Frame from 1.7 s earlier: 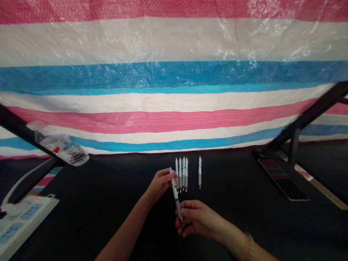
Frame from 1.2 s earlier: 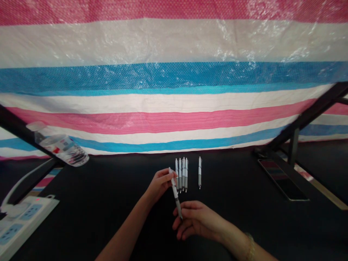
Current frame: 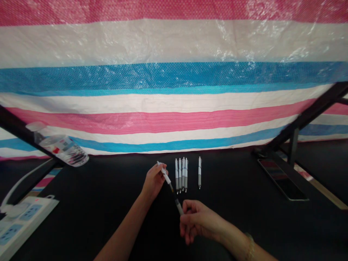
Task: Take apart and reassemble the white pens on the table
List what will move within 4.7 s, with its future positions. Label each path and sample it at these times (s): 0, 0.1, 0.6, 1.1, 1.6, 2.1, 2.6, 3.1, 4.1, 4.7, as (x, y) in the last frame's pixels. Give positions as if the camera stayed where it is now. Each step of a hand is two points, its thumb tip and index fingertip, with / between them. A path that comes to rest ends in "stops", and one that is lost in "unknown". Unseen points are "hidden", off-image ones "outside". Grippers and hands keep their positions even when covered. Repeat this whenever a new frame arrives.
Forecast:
white pen with grey grip: (172, 190) (174, 191) (178, 191) (177, 189) (176, 188) (175, 188) (176, 189) (177, 189) (175, 186) (173, 181)
left hand: (163, 165)/(165, 166) (166, 167)/(168, 169) (175, 174)/(177, 176) (172, 171)/(173, 173) (171, 170)/(172, 172) (171, 171)/(173, 173) (172, 172)/(173, 174) (172, 172)/(173, 173) (175, 172)/(171, 160) (172, 170)/(168, 158)
right hand: (180, 219)/(183, 212) (180, 218)/(184, 211) (182, 208)/(185, 209) (183, 200)/(181, 205) (182, 203)/(182, 210) (181, 204)/(185, 205) (181, 202)/(180, 208) (181, 202)/(184, 210) (184, 195)/(176, 209) (185, 196)/(177, 209)

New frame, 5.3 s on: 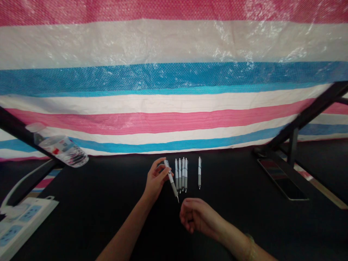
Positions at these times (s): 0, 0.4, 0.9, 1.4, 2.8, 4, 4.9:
white pen with grey grip: (200, 173) (200, 173) (200, 173) (200, 177) (176, 192) (176, 189) (180, 185)
left hand: (169, 168)/(165, 159) (170, 168)/(163, 156) (169, 169)/(168, 163) (162, 166)/(163, 164) (171, 182)/(164, 181) (169, 176)/(163, 178) (163, 169)/(157, 174)
right hand: (183, 203)/(183, 214) (183, 205)/(185, 213) (197, 193)/(187, 185) (195, 190)/(190, 192) (187, 199)/(188, 212) (189, 199)/(194, 211) (201, 195)/(202, 199)

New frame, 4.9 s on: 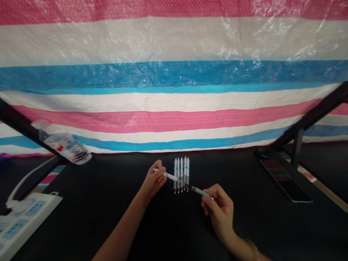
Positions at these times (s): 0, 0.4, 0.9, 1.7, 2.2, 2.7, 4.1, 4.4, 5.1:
white pen with grey grip: (182, 183) (182, 183) (180, 184) (181, 184) (180, 185) (179, 184) (178, 184) (177, 181) (173, 185)
left hand: (165, 168)/(159, 172) (164, 167)/(158, 172) (171, 172)/(164, 175) (174, 172)/(166, 176) (174, 173)/(166, 176) (173, 172)/(165, 175) (174, 174)/(167, 175) (175, 172)/(175, 169) (174, 171)/(171, 160)
right hand: (203, 195)/(204, 198) (203, 194)/(205, 199) (193, 195)/(194, 195) (194, 195)/(193, 194) (191, 195)/(189, 195) (189, 194)/(189, 197) (187, 193)/(186, 205) (185, 198)/(185, 208) (185, 199)/(183, 204)

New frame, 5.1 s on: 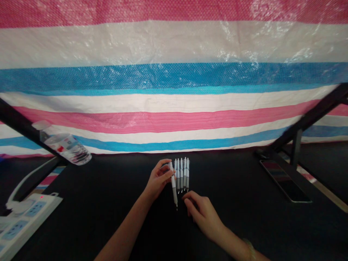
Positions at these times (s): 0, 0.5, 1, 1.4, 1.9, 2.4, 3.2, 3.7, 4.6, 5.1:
white pen with grey grip: (173, 185) (171, 180) (171, 181) (169, 180) (171, 178) (171, 178) (170, 179) (170, 179) (170, 179) (175, 177)
left hand: (174, 171)/(171, 161) (171, 168)/(168, 158) (170, 167)/(168, 158) (169, 167)/(166, 157) (171, 168)/(166, 157) (171, 170)/(171, 160) (166, 174)/(166, 161) (165, 162)/(166, 158) (170, 211)/(177, 181) (181, 197)/(186, 176)
right hand: (185, 199)/(183, 205) (185, 199)/(183, 204) (185, 199)/(183, 204) (185, 198)/(183, 204) (185, 197)/(183, 203) (194, 183)/(191, 185) (201, 177)/(197, 176) (200, 175)/(200, 171) (198, 181)/(194, 176) (193, 194)/(186, 175)

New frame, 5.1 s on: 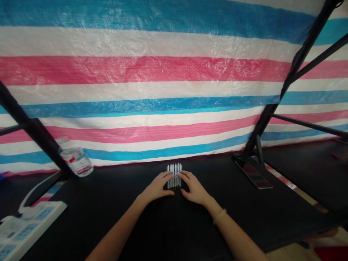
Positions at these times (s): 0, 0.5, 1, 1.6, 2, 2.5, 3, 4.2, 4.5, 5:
white pen with grey grip: (171, 177) (180, 186) (180, 189) (179, 189) (180, 188) (180, 186) (179, 183) stops
white pen with grey grip: (168, 178) (177, 186) (177, 189) (177, 190) (178, 188) (177, 188) (174, 187) (173, 192) stops
bunch of white pens: (177, 176) (186, 186) (185, 189) (186, 188) (187, 186) (187, 184) (184, 180) stops
left hand: (173, 195)/(177, 176) (186, 208)/(188, 194) (184, 211)/(188, 196) (178, 207)/(181, 195) (178, 204)/(180, 198) (172, 194)/(181, 187) (174, 191)/(179, 191) (172, 184)/(173, 184) stops
right hand: (183, 191)/(177, 175) (192, 190)/(183, 186) (189, 186)/(183, 184) (189, 190)/(185, 178) (192, 209)/(184, 185) (190, 185)/(187, 180) (177, 192)/(178, 205) (176, 204)/(173, 213) stops

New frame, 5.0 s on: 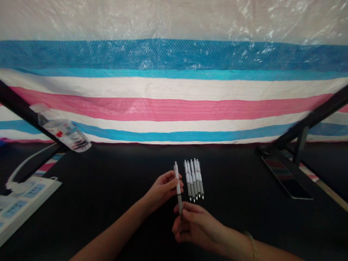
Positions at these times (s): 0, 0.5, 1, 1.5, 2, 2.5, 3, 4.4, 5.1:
left hand: (180, 180)/(180, 178) (179, 180)/(180, 179) (172, 171)/(172, 170) (171, 170)/(169, 170) (180, 187)/(177, 183) (180, 189)/(179, 186) (178, 184)/(178, 182) (178, 184)/(179, 181) (177, 179)/(174, 163)
right hand: (183, 211)/(177, 213) (183, 208)/(177, 214) (181, 226)/(179, 225) (180, 230)/(179, 225) (182, 224)/(182, 219) (182, 216)/(180, 220) (184, 205)/(179, 216) (183, 208)/(178, 224) (181, 233)/(171, 234)

